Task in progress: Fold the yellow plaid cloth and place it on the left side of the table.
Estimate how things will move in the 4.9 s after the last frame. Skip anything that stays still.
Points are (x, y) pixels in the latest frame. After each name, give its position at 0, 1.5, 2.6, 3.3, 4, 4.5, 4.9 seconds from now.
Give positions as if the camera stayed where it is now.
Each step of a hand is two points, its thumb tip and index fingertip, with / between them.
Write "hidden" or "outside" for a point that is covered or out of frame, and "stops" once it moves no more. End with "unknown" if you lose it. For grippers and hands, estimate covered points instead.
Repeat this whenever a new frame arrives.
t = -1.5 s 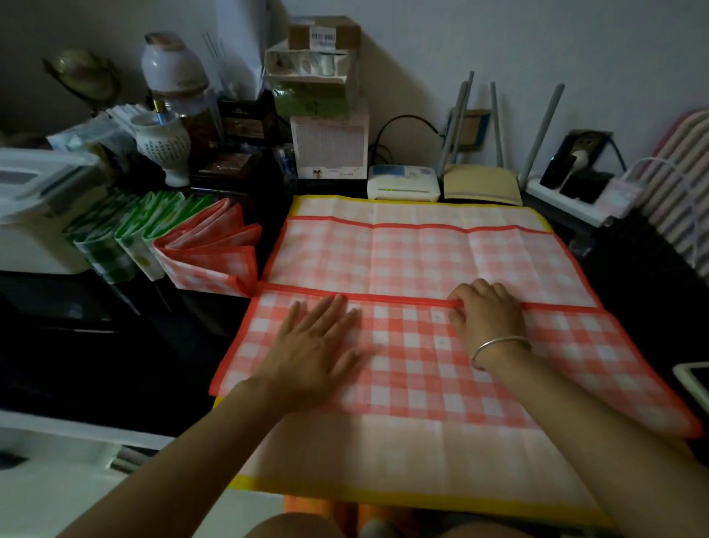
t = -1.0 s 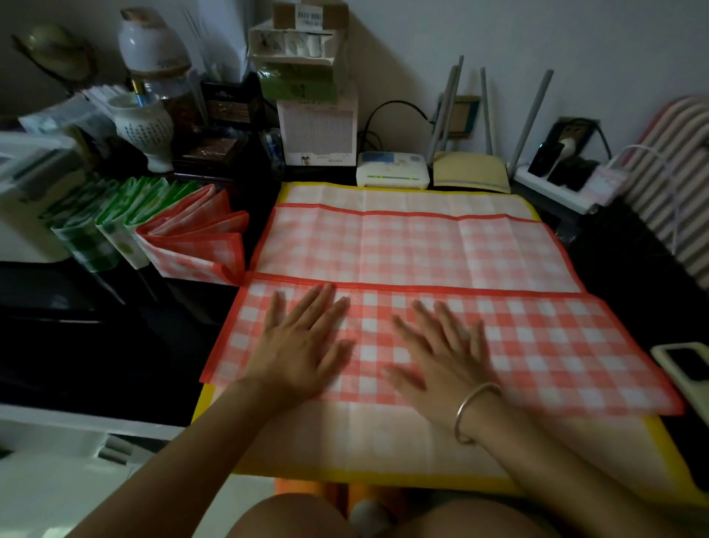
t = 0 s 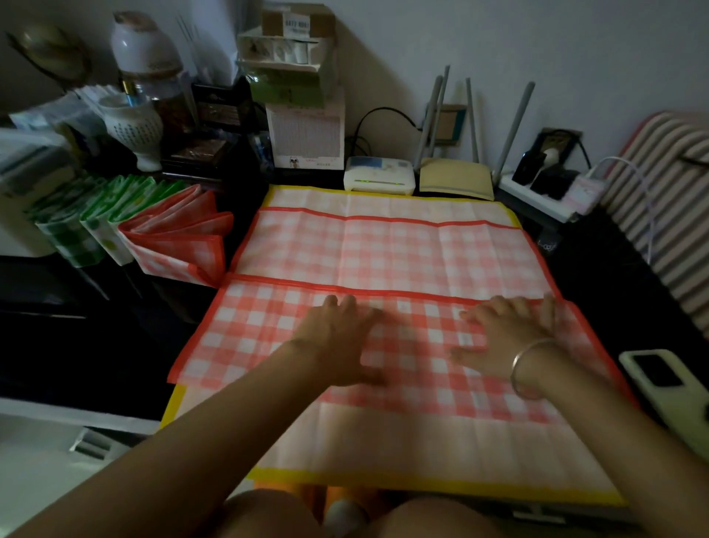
red plaid cloth: (390, 311) (402, 343) (403, 354) (406, 359) (410, 354) (403, 354) (416, 356)
left hand: (389, 376)/(383, 304) (401, 380)/(380, 372) (320, 391)/(321, 381) (325, 397)/(328, 396) (357, 313)/(351, 312) (346, 324)/(344, 316) (410, 351)/(416, 309)
right hand: (445, 342)/(459, 312) (443, 386)/(435, 375) (411, 411)/(420, 389) (437, 384)/(442, 394) (428, 326)/(442, 334) (423, 321)/(431, 323) (420, 324)/(432, 321)

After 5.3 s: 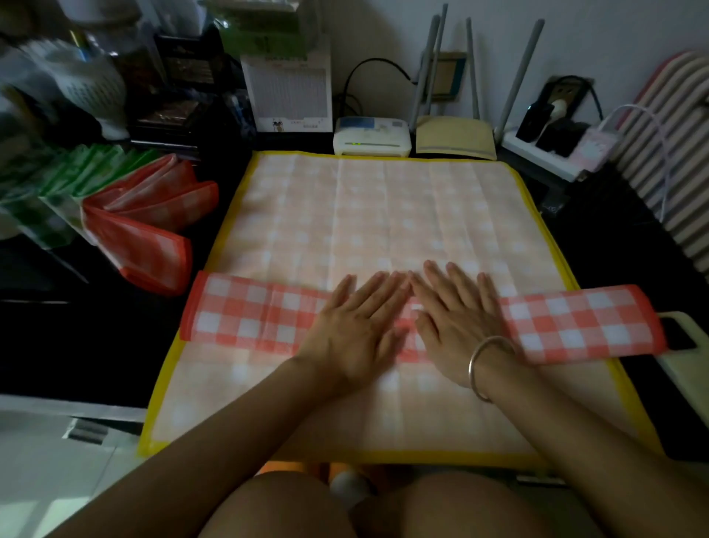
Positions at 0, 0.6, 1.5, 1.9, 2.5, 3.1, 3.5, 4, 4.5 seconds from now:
red plaid cloth: (410, 327) (401, 326) (407, 325) (407, 325) (419, 321) (300, 292) (278, 317) (284, 328) (286, 325)
left hand: (404, 326)/(408, 284) (376, 323)/(387, 280) (401, 340)/(401, 288) (407, 344)/(398, 294) (405, 345)/(401, 301) (271, 341)/(277, 334) (175, 331)/(209, 324) (208, 320)/(168, 292) (204, 320)/(192, 275)
right hand: (422, 311)/(414, 265) (416, 312)/(409, 268) (564, 303)/(548, 279) (515, 373)/(492, 369) (492, 319)/(488, 315) (326, 303)/(327, 274) (333, 355)/(318, 326) (310, 318)/(322, 329) (318, 320)/(311, 276)

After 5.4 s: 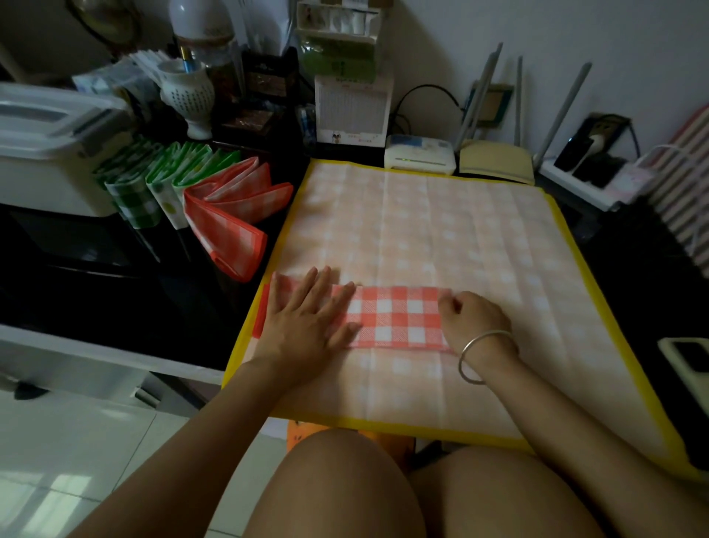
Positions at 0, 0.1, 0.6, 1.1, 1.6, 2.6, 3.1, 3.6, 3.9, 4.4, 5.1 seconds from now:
red plaid cloth: (366, 316) (365, 315) (366, 312) (335, 302) (308, 319) (308, 314) (310, 314) (281, 253) (271, 221) (267, 194) (247, 196)
red plaid cloth: (233, 215) (233, 215) (233, 215) (233, 215) (233, 215) (233, 215) (248, 221) (244, 201) (234, 201) (222, 202) (222, 191)
left hand: (356, 320)/(352, 275) (356, 321)/(350, 273) (359, 329)/(358, 279) (342, 301)/(345, 262) (285, 284)/(282, 248) (164, 268)/(177, 212) (253, 233)/(252, 193) (252, 184)/(221, 183) (243, 184)/(213, 186) (203, 205)/(202, 188) (228, 204)/(211, 194)
right hand: (448, 289)/(454, 308) (446, 289)/(453, 305) (440, 277)/(461, 303) (292, 236)/(318, 264) (290, 285)/(286, 296) (316, 315)/(339, 291) (316, 316)/(329, 295) (287, 254)/(294, 245) (272, 216)/(301, 208) (266, 209)/(298, 170) (232, 186)/(252, 181)

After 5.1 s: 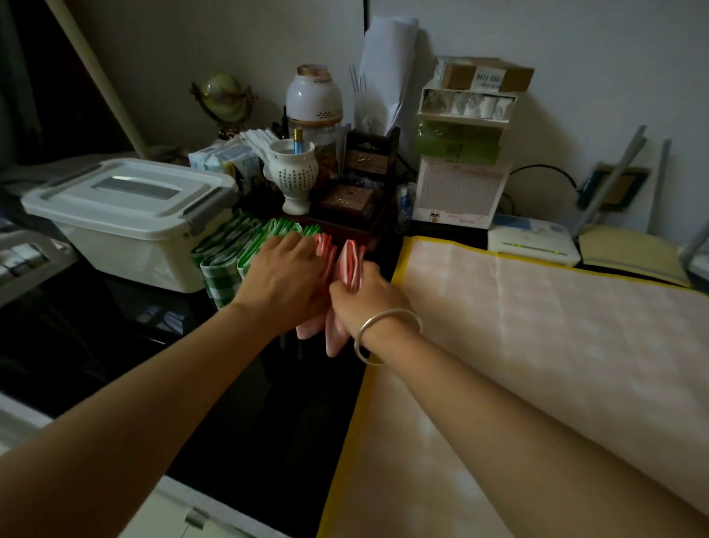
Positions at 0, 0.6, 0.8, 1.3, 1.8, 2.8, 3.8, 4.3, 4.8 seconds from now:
red plaid cloth: (347, 286) (334, 268) (322, 270) (318, 263) (308, 263) (339, 292) stops
red plaid cloth: (319, 277) (312, 263) (304, 257) (304, 250) (295, 250) (295, 269) stops
yellow plaid cloth: (554, 366) (554, 366) (554, 366) (554, 366) (554, 366) (554, 366) (514, 362) (506, 355) (498, 384)
left hand: (325, 294)/(307, 281) (309, 275)/(304, 249) (299, 278)/(310, 246) (305, 278)/(314, 235) (299, 272)/(297, 232) (362, 425)/(372, 424) outside outside/(469, 515) (471, 506)/(424, 465)
right hand: (335, 278)/(354, 269) (327, 255)/(351, 244) (315, 254)/(337, 238) (334, 239)/(342, 252) (305, 254)/(317, 238) (353, 312)/(350, 306) outside outside outside

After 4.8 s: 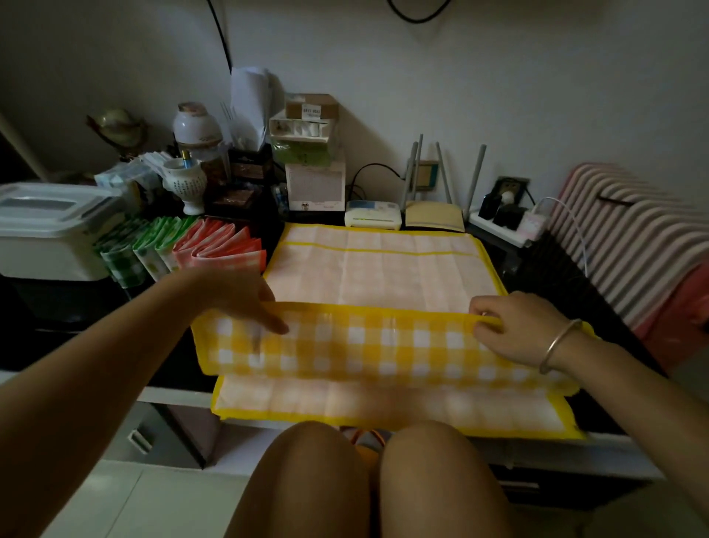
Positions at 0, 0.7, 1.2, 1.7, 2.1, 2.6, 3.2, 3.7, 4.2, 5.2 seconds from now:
yellow plaid cloth: (382, 327) (379, 317) (378, 313) (383, 315) (385, 315) (384, 315) (379, 318) (383, 306) (390, 333) (382, 340)
left hand: (285, 331)/(267, 324) (328, 335)/(332, 318) (335, 344)/(333, 317) (332, 341)/(332, 319) (361, 340)/(382, 306) (387, 373)/(389, 307) (387, 370)/(392, 306) (389, 363)/(383, 306) (323, 361)/(329, 336) (350, 369)/(342, 296)
right hand: (472, 324)/(483, 330) (439, 305)/(437, 302) (377, 348)/(373, 314) (437, 346)/(442, 314) (439, 346)/(442, 313) (442, 307)/(438, 298) (384, 257)/(385, 237) (401, 246)/(405, 245) (402, 380)/(389, 366) (389, 352)/(401, 366)

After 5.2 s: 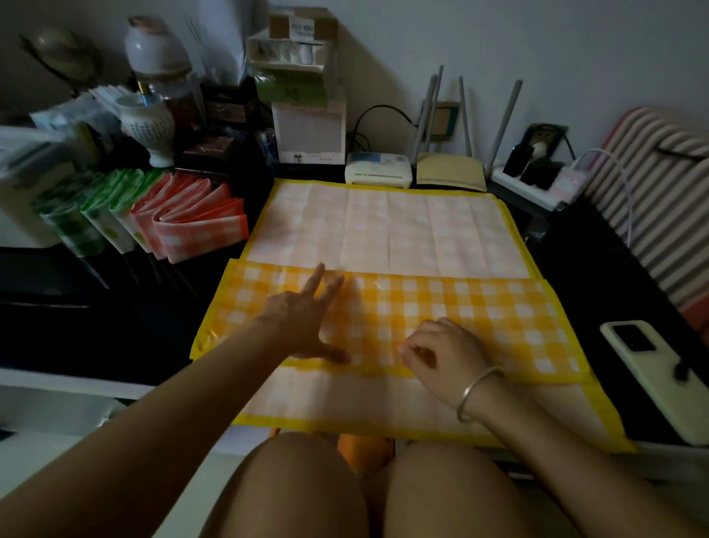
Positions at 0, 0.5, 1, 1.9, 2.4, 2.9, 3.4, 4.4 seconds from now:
yellow plaid cloth: (388, 324) (377, 324) (381, 321) (393, 323) (390, 346) (391, 343) (388, 338) (369, 334)
left hand: (349, 358)/(340, 270) (352, 357)/(346, 278) (357, 371)/(347, 366) (348, 372)/(350, 361) (354, 318)/(354, 322) (355, 308)/(338, 301) (345, 302)/(330, 305) (313, 315)/(323, 269)
right hand: (397, 342)/(410, 357) (386, 322)/(399, 282) (385, 321)/(399, 280) (416, 352)/(404, 356) (410, 317)/(425, 323) (424, 318)/(428, 323) (426, 320)/(429, 316) (380, 336)/(378, 295)

